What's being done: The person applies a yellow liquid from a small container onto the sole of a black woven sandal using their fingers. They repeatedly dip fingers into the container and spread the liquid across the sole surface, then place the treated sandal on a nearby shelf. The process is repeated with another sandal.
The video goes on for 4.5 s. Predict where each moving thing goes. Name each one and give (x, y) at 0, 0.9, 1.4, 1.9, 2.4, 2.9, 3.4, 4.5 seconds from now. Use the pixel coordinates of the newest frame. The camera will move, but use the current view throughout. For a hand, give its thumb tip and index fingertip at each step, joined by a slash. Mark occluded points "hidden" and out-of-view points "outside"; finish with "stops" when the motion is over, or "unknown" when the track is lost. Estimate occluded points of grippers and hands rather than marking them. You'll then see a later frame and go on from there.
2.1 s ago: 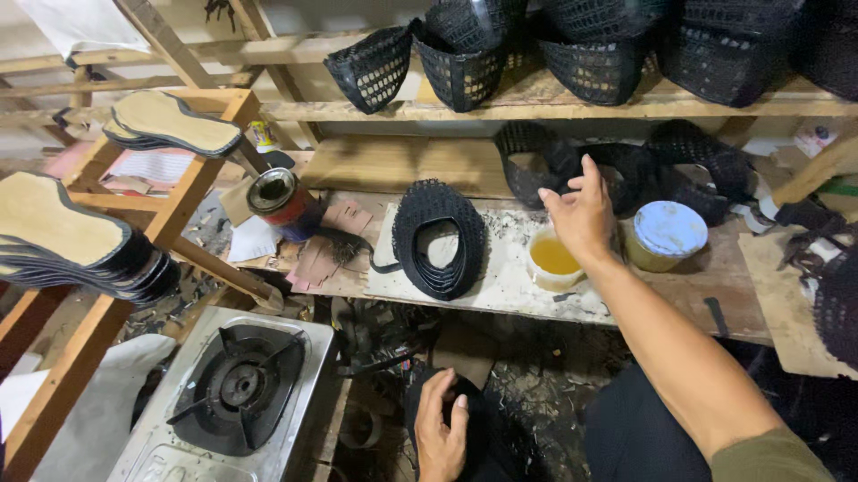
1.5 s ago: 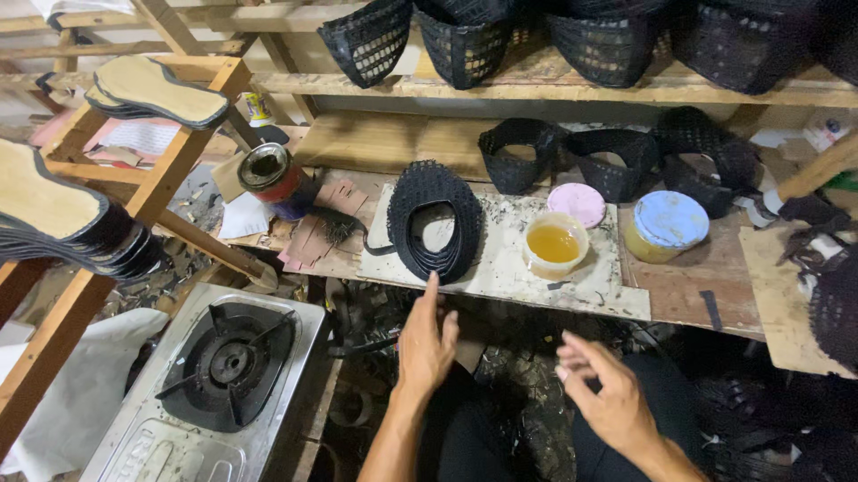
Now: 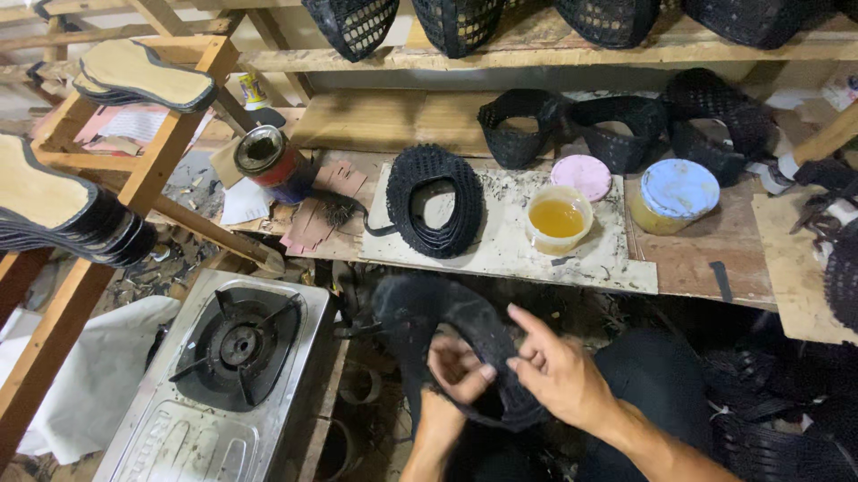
black woven sandal upper: (453, 345) (456, 380) (464, 389) (440, 385) (446, 382) (453, 384) (458, 382) (437, 374)
left hand: (485, 369)/(469, 354) (470, 351)/(485, 350) (485, 367)/(498, 363) (448, 343)/(466, 341) (460, 347)/(474, 337) (479, 356)/(493, 340) (473, 343)/(478, 325) (448, 333)/(449, 347)
right hand: (512, 369)/(509, 312) (548, 308)/(545, 298) (541, 368)/(515, 345) (555, 297)/(538, 278) (530, 329)/(517, 297) (535, 361)/(509, 338) (542, 353)/(509, 341) (531, 369)/(527, 326)

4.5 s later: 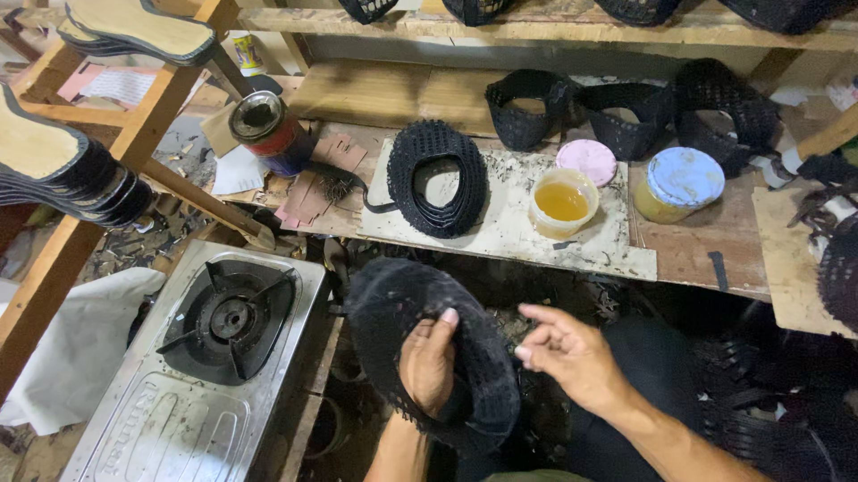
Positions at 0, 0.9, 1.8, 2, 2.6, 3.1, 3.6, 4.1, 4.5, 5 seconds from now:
black woven sandal upper: (434, 353) (405, 373) (357, 375) (408, 373) (448, 361) (468, 366) (460, 358) (456, 363) (449, 346) (454, 344)
left hand: (444, 314)/(445, 328) (419, 323)/(426, 340) (355, 328)/(377, 333) (410, 329)/(426, 326) (460, 325)/(471, 327) (490, 336)/(497, 314) (471, 315)/(485, 312) (486, 340)/(493, 341) (479, 332)/(493, 328) (491, 332)/(505, 328)
right hand: (525, 352)/(523, 310) (501, 354)/(502, 307) (594, 294)/(589, 257) (562, 252)/(570, 215) (547, 302)/(544, 279) (534, 351)/(510, 322) (545, 364)/(521, 346) (556, 251)/(564, 220) (530, 348)/(515, 314) (548, 363)/(519, 350)

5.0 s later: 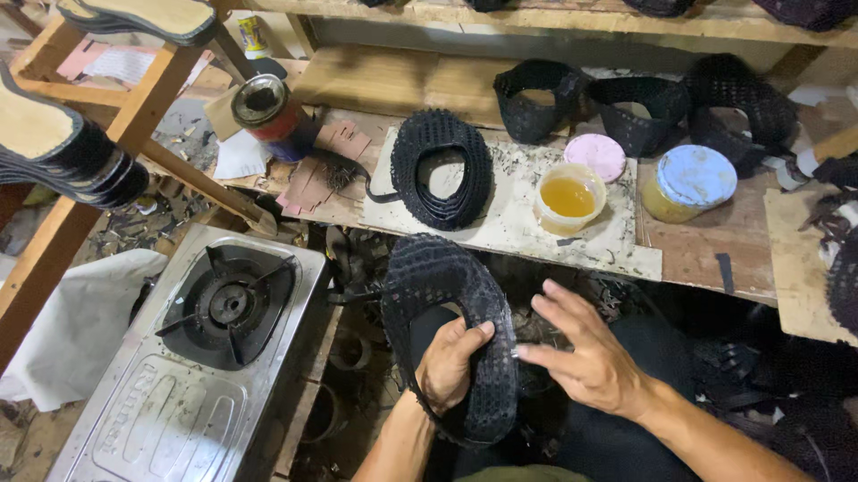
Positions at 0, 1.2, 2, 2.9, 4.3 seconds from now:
black woven sandal upper: (452, 337) (441, 331) (420, 335) (401, 337) (426, 352)
left hand: (490, 327)/(505, 323) (470, 301)/(478, 301) (453, 337)/(455, 328) (473, 346)/(480, 319) (445, 339)/(449, 333)
right hand: (546, 359)/(517, 346) (516, 362)/(536, 298) (576, 320)/(596, 276) (568, 279)/(620, 209) (548, 238)/(560, 209)

